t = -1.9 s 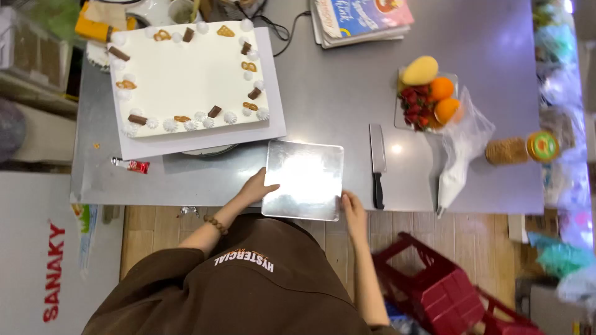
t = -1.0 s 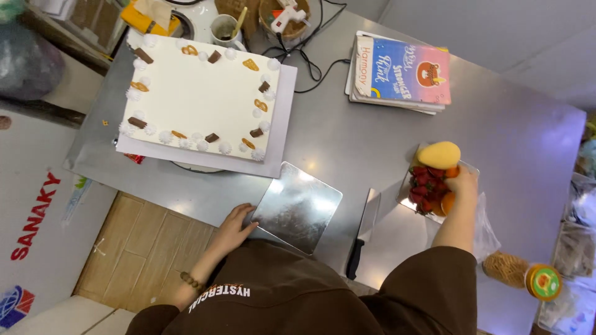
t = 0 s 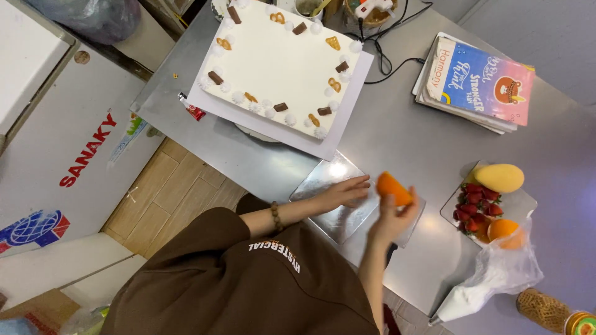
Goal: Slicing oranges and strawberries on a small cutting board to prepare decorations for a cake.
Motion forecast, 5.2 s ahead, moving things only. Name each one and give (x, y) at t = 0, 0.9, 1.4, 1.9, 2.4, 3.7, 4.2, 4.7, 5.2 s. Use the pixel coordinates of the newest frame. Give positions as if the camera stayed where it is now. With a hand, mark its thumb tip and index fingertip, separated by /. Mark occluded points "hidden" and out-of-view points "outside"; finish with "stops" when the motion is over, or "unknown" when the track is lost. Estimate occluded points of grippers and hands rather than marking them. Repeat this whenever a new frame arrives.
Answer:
black-handled knife: (408, 228) (382, 232) (345, 218) (351, 197) (344, 204) (334, 207) (331, 212) (336, 214) (343, 219)
large orange piece: (393, 189) (332, 197) (338, 195) (339, 196) (334, 202) (333, 197) (331, 198) (330, 196) (333, 193)
round orange slice: hidden hidden hidden hidden hidden hidden hidden (348, 204) (365, 203)
left hand: (364, 195)/(370, 180) (338, 200)/(337, 184) (344, 196)/(340, 180) (343, 199)/(339, 182) (338, 204)/(335, 186) (337, 198)/(334, 181) (335, 200)/(332, 185) (333, 194)/(332, 183) (335, 193)/(335, 179)
right hand: (391, 195)/(412, 188) (374, 246)/(386, 236) (339, 235)/(343, 231) (342, 214)/(345, 214) (339, 219)/(340, 220) (330, 218)/(333, 218) (328, 221)/(332, 221) (334, 220)/(336, 220) (339, 234)/(344, 223)

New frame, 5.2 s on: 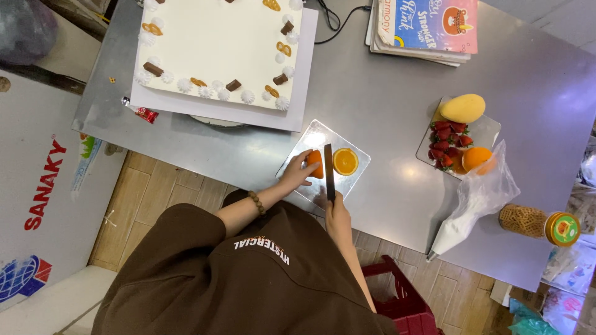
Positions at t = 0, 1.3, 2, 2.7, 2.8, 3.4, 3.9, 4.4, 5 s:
black-handled knife: (330, 186) (347, 200) (357, 196) (368, 187) (368, 187) (328, 182) (343, 181) (346, 179) (333, 187)
large orange piece: (315, 164) (339, 177) (324, 169) (325, 175) (327, 171) (310, 171) (311, 163) (322, 166) (322, 165)
left hand: (316, 163)/(313, 150) (318, 155)/(350, 154) (299, 143)/(338, 170) (302, 144)/(343, 174) (301, 141)/(345, 168) (317, 166)/(311, 164) (319, 168)/(317, 152) (325, 165)/(325, 151) (327, 164)/(321, 151)
right hand: (330, 201)/(332, 190) (345, 203)/(346, 195) (355, 215)/(363, 195) (364, 210)/(369, 193) (363, 209)/(367, 192) (329, 197)/(331, 187) (344, 192)/(343, 186) (345, 190)/(345, 188) (334, 205)/(336, 196)

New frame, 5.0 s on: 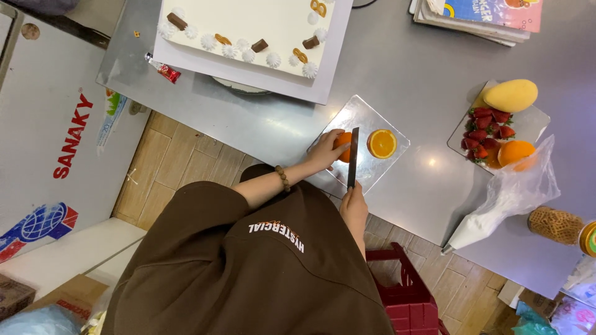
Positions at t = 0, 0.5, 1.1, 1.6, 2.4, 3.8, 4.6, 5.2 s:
black-handled knife: (352, 171) (352, 164) (349, 164) (348, 172) (348, 157) (344, 164) (356, 176) (352, 185)
round orange slice: hidden hidden hidden hidden hidden (348, 149) (368, 136) (367, 135)
left hand: (349, 145)/(344, 131) (349, 149)/(342, 135) (346, 147)/(341, 136) (345, 151)/(340, 139) (342, 153)/(339, 139) (343, 151)/(341, 141) (346, 163)/(343, 142) (346, 160)/(343, 140)
right hand: (351, 190)/(353, 180) (348, 179)/(350, 181) (346, 180)/(350, 181) (345, 185)/(350, 186) (343, 174)/(347, 176) (341, 172)/(345, 172) (354, 191)/(357, 182) (349, 202)/(354, 194)

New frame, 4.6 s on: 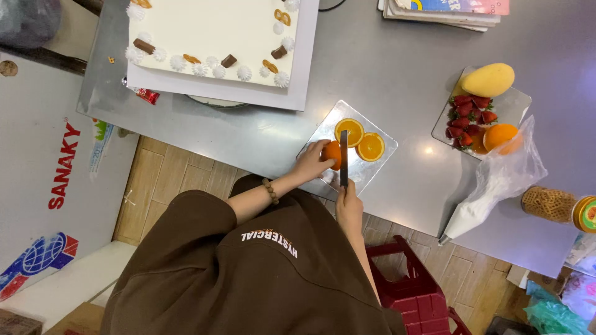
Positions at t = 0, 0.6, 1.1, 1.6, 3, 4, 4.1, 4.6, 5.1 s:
black-handled knife: (344, 173) (342, 183) (339, 184) (337, 183) (336, 160) (334, 173) (336, 164) (334, 183) (339, 163)
right hand: (343, 188)/(345, 179) (340, 200)/(344, 191) (337, 201)/(341, 194) (335, 205)/(341, 195) (333, 177)/(338, 176) (329, 192)/(337, 189) (329, 179)/(336, 178) (330, 197)/(337, 195) (333, 175)/(339, 175)

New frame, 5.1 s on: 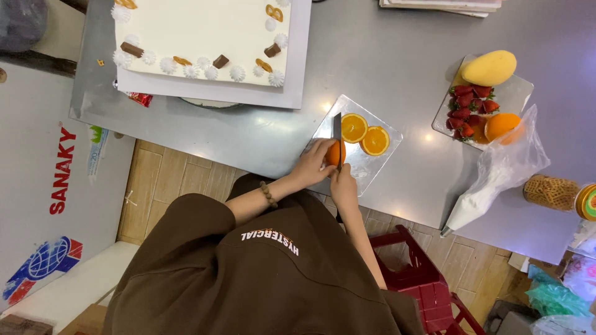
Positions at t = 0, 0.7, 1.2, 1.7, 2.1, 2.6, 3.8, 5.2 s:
black-handled knife: (340, 157) (343, 170) (349, 161) (353, 169) (350, 144) (346, 166) (341, 153) (385, 187)
large orange piece: (334, 154) (338, 135) (345, 142) (351, 132) (349, 132) (346, 136) (343, 139) (349, 94)
round orange slice: hidden hidden hidden hidden hidden hidden (350, 137) (361, 130)
left hand: (332, 169)/(332, 142) (340, 145)/(336, 122) (346, 150)/(343, 128) (351, 146)/(349, 119) (347, 144)/(345, 118) (345, 147)/(344, 123) (340, 148)/(341, 126) (343, 127)/(341, 102)
right hand: (335, 169)/(341, 170) (340, 185)/(346, 185) (347, 172)/(350, 175) (349, 179)/(352, 183) (346, 151)/(349, 154) (342, 179)/(348, 179) (340, 163)/(345, 159) (374, 200)/(376, 206)

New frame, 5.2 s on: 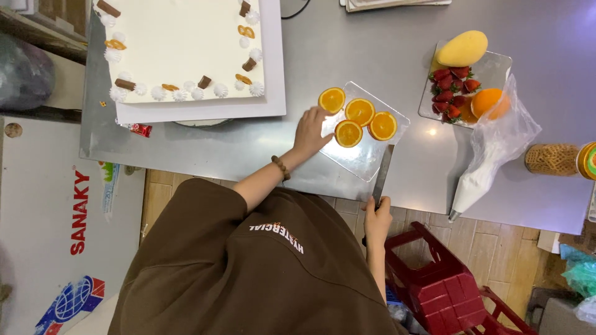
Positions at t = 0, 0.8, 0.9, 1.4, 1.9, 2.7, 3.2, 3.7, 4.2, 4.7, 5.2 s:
black-handled knife: (380, 184) (380, 182) (388, 181) (397, 169) (403, 168) (408, 169) (408, 168) (358, 150) (352, 148) (350, 143) (350, 143)
large orange piece: (332, 100) (332, 100) (332, 100) (343, 97) (342, 106) (363, 88) (354, 79) stops
round orange slice: (359, 112) (359, 112) (359, 112) (359, 112) (359, 112) (359, 112) (350, 127) (345, 127) stops
round orange slice: (348, 133) (332, 141) (335, 133) (345, 93) (344, 103) (365, 84) (366, 75) stops
left hand: (331, 132)/(326, 109) (329, 156)/(332, 127) (331, 149)/(333, 120) (349, 110)/(347, 78) (345, 116)/(345, 89) (361, 107)/(367, 71) (344, 153)/(361, 117) (345, 150)/(344, 109) (346, 142)/(345, 113) (342, 141)/(345, 117) (331, 142)/(338, 122)
right hand: (371, 198)/(375, 204) (375, 196)/(385, 194) (377, 193)/(395, 186) (382, 184)/(404, 175) (388, 182)/(406, 175) (391, 183)/(409, 175) (396, 182)/(406, 173) (357, 164)/(361, 158) (353, 161)/(358, 160) (348, 155)/(354, 154) (348, 155)/(354, 154)

